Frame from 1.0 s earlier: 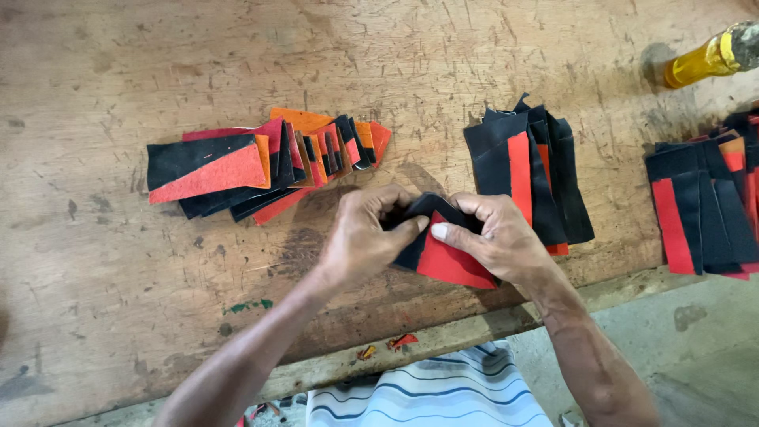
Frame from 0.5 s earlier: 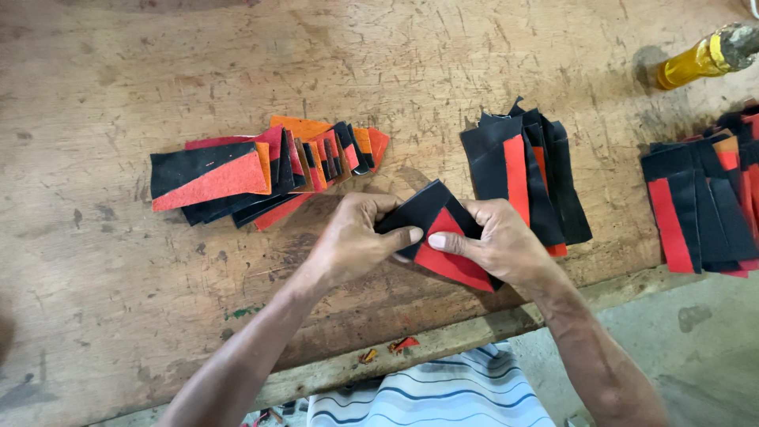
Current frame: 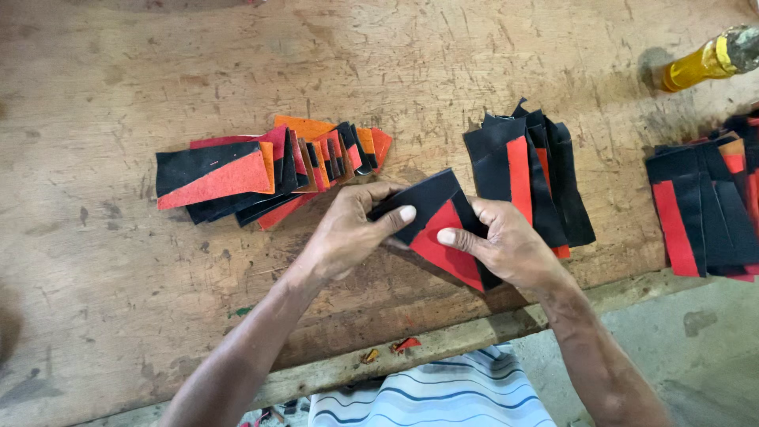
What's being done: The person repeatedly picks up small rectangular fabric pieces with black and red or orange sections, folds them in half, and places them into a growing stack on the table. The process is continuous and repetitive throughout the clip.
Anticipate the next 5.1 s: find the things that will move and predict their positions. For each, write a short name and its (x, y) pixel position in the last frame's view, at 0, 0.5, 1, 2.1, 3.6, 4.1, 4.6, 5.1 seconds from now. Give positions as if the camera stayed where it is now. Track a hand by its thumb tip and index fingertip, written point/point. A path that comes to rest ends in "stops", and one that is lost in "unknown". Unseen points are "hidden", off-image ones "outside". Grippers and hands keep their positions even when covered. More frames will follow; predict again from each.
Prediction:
black fabric piece with red triangle: (441, 228) (443, 236) (438, 233) (506, 172) stops
orange and black fabric strip: (366, 146) (366, 146) (366, 146) (366, 146) (366, 146) (399, 240) (396, 256) (386, 258)
small red fabric piece: (382, 145) (382, 145) (382, 145) (382, 145) (434, 238) (449, 268) (456, 234) (453, 224)
left hand: (414, 213)/(421, 199) (416, 228)/(418, 222) (417, 235)/(416, 193) (361, 193)/(355, 120) (359, 189)/(360, 132) (397, 244)/(425, 221) (426, 243)/(433, 225) (421, 229)/(429, 218)
right hand: (438, 237)/(437, 221) (434, 228)/(427, 217) (466, 200)/(461, 198) (435, 185)/(445, 147) (455, 276)/(428, 248) (458, 268)/(453, 255) (455, 233)/(452, 213) (454, 217)/(451, 197)

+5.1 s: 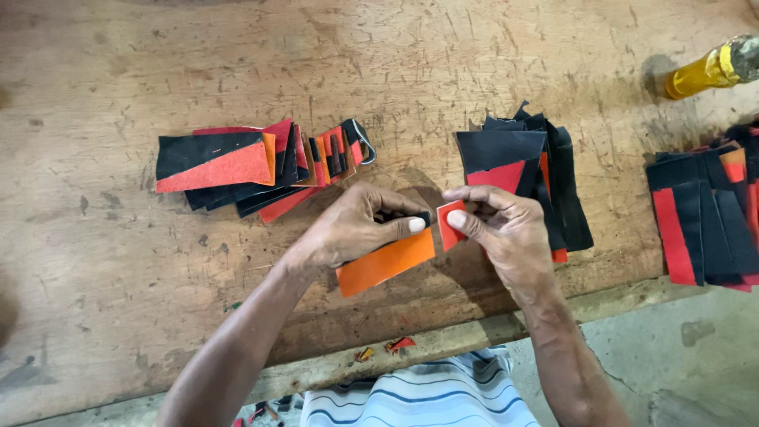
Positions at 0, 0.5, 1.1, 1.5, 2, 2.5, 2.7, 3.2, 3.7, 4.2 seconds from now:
orange and black fabric strip: (384, 256) (385, 255) (381, 256) (383, 258) (379, 257) (397, 253) (442, 238) (449, 226) (443, 227) (443, 231)
small red fabric piece: (452, 224) (444, 225) (439, 228) (440, 227) (438, 228) (438, 189) (415, 181) (404, 203) (403, 211) (398, 221)
left hand: (419, 228)/(428, 217) (421, 224)/(428, 217) (418, 221)/(424, 218) (423, 226)/(422, 222) (415, 230)/(418, 230) (417, 207)/(421, 200) (413, 212)/(418, 188) (417, 219)/(417, 186) (412, 206)/(415, 193) (412, 206)/(416, 197)
right hand: (453, 217)/(451, 197) (444, 220)/(444, 200) (438, 222)/(438, 202) (437, 219)/(435, 200) (436, 227)/(434, 210) (428, 213)/(434, 187) (423, 231)/(424, 202) (437, 226)/(432, 205) (430, 225)/(426, 206) (425, 221)/(426, 208)

